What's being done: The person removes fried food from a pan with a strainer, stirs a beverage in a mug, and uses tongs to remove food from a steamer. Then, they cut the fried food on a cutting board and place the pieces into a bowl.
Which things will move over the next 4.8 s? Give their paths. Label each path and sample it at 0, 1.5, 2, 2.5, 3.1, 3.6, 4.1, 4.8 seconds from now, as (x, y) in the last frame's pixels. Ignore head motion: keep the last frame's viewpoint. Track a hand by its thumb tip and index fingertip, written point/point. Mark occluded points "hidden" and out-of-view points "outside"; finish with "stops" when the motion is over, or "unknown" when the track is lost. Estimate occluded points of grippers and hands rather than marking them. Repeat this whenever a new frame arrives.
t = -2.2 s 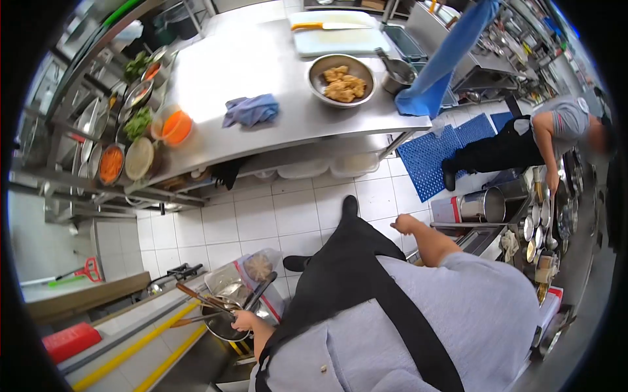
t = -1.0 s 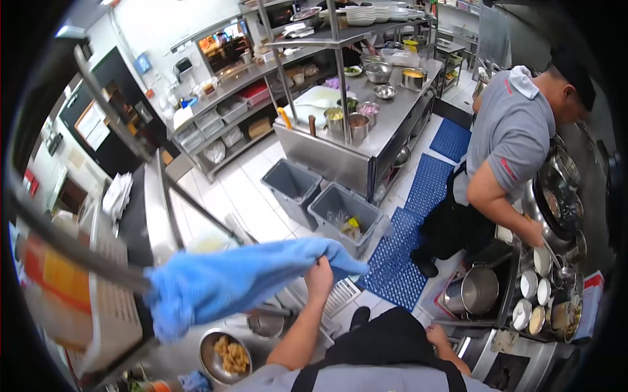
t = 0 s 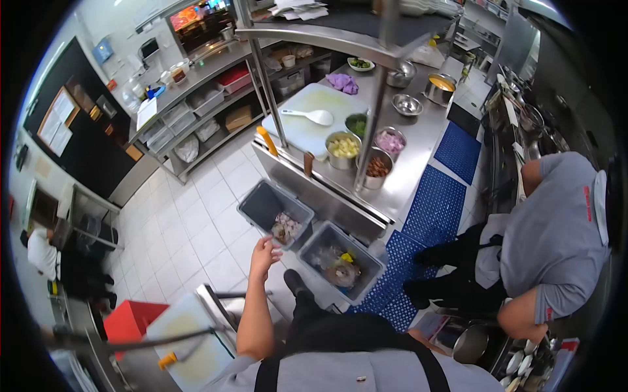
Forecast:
left hand: (271, 240)/(273, 235) (111, 296)/(111, 301) unknown
right hand: (398, 334)/(400, 334) (144, 217)/(146, 215) (40, 262)/(40, 271) unknown

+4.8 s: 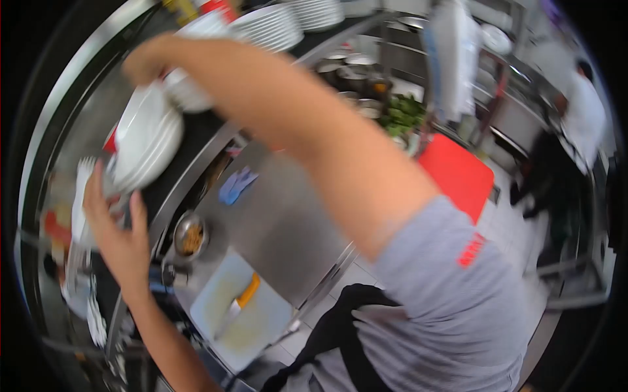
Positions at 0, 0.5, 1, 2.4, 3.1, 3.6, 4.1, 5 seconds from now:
white square bowl: (185, 83) (244, 60) (298, 231) (279, 237) stops
knife with orange handle: (237, 306) (237, 306) (237, 306) (262, 314) (280, 291) (253, 299) (271, 306) (267, 310)
left hand: (130, 193)/(98, 161) (141, 221)/(118, 200) (220, 285)/(220, 283) (204, 245)/(198, 240) (244, 317)/(228, 302) (238, 315)/(231, 308) (238, 315)/(234, 311) (237, 316)/(234, 314)
right hand: (140, 84)/(144, 86) (223, 67)/(223, 67) (305, 217)/(306, 216) (278, 322)/(278, 310) (292, 303)/(292, 294) (252, 303)/(263, 305) (271, 311)/(280, 311) (266, 314)/(276, 312)

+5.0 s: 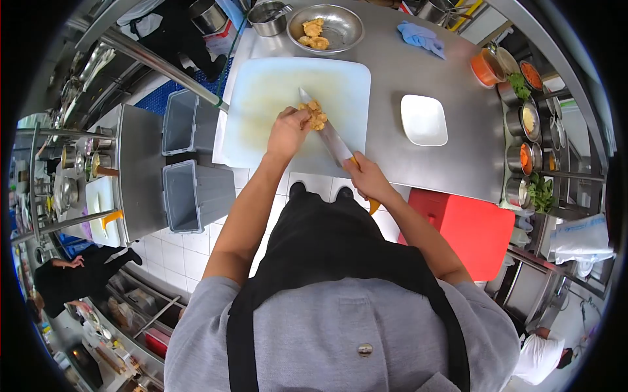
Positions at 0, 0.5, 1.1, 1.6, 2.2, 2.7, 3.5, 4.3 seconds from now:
knife with orange handle: (339, 149) (331, 157) (309, 166) (346, 185) (366, 169) (351, 132) (339, 120) (329, 126)
large piece of fried food: (313, 116) (310, 115) (284, 118) (286, 118) (335, 101) (331, 116) stops
left hand: (306, 121)/(306, 115) (303, 123)/(294, 109) (270, 120)/(257, 114) (286, 120)/(280, 98) (336, 116)/(331, 99) (320, 117)/(323, 110) (323, 112)/(323, 107) (277, 102)/(276, 97)
right hand: (344, 156)/(349, 163) (337, 167)/(345, 168) (322, 190)/(334, 188) (364, 218)/(376, 217) (367, 190)/(375, 193) (359, 157)/(365, 149) (353, 151)/(356, 143) (341, 153)/(348, 148)

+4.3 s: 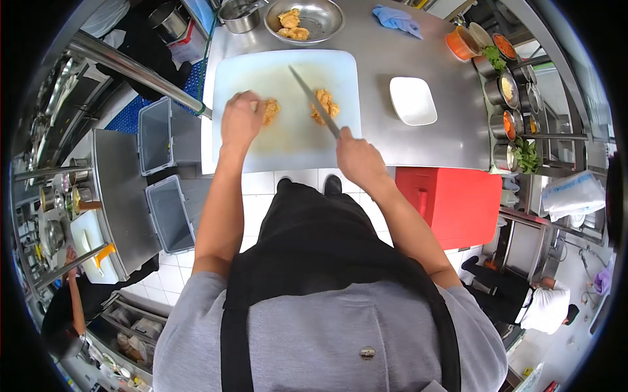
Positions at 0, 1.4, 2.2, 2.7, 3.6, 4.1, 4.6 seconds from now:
knife with orange handle: (327, 118) (320, 138) (364, 136) (352, 145) (420, 173) (423, 166) (420, 188)
large piece of fried food: (325, 107) (325, 107) (327, 99) (318, 99) (412, 101) stops
chunky piece of fried food: (289, 19) (289, 19) (289, 19) (289, 19) (289, 19) (289, 19) (294, 42)
left hand: (266, 99)/(265, 94) (280, 117)/(279, 114) (334, 101)/(291, 84) (331, 96)/(323, 83) (331, 92)/(318, 79) (397, 98)/(398, 83) (322, 18)/(306, 11)
right hand: (342, 143)/(347, 137) (344, 156)/(343, 149) (371, 146)/(374, 154) (361, 148)/(365, 159) (428, 180)/(427, 184) (428, 174)/(424, 183) (428, 208)/(426, 216)

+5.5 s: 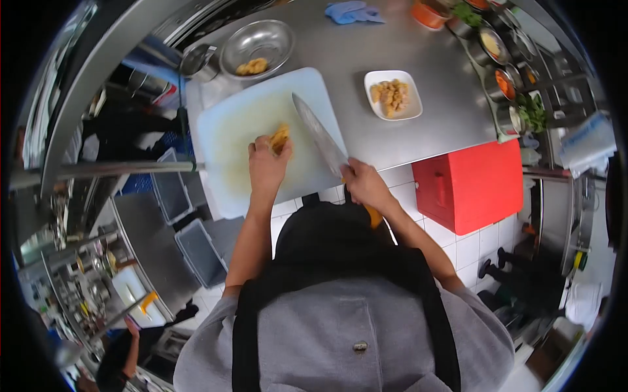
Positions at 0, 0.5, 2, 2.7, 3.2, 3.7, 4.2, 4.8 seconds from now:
knife with orange handle: (333, 154) (300, 141) (321, 171) (348, 153) (310, 154) (283, 138) (272, 140) (278, 168)
chunky piece of fried food: (280, 138) (282, 147) (254, 161) (282, 134) (281, 141) (277, 142) stops
left hand: (284, 143)/(267, 134) (279, 148)/(274, 139) (259, 162)/(248, 148) (288, 149)/(280, 135) (270, 141)/(269, 134) (266, 143)/(263, 138) (264, 145)/(262, 141) (248, 165)/(245, 161)
right hand: (342, 165)/(347, 174) (306, 146)/(313, 157) (343, 188)/(353, 185) (362, 168)/(370, 170) (338, 168)/(340, 162) (315, 152)/(315, 147) (303, 152)/(301, 144) (307, 176)/(305, 170)

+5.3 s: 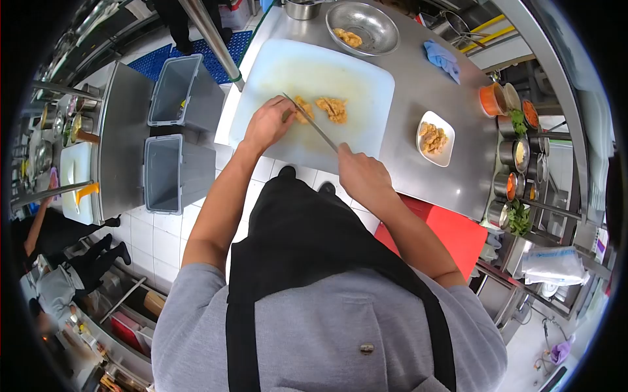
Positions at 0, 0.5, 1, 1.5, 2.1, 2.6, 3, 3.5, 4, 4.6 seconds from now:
knife with orange handle: (326, 137) (358, 120) (374, 150) (352, 152) (443, 187) (448, 196) (448, 197) (415, 201) (374, 146) (359, 121)
chunky piece of fried food: (332, 109) (332, 109) (336, 107) (329, 105) (446, 133) (432, 138) stops
oblong piece of fried food: (347, 37) (347, 37) (347, 37) (347, 37) (347, 37) (347, 37) (347, 37) (363, 36) (338, 106) (336, 108)
left hand: (292, 112)/(292, 107) (304, 112)/(280, 104) (354, 113)/(312, 91) (345, 107)/(323, 92) (451, 138)/(450, 123) (448, 116)/(446, 108) (370, 19)/(366, 16) (357, 40)/(368, 30) (322, 108)/(337, 83) (330, 114)/(335, 93)
right hand: (347, 161)/(348, 156) (374, 143)/(376, 142) (383, 164)/(383, 168) (358, 160)/(360, 169) (445, 193)/(438, 199) (448, 209)/(443, 213) (447, 211)/(441, 213) (418, 218)/(413, 223) (381, 162)/(377, 170) (366, 128)/(363, 139)

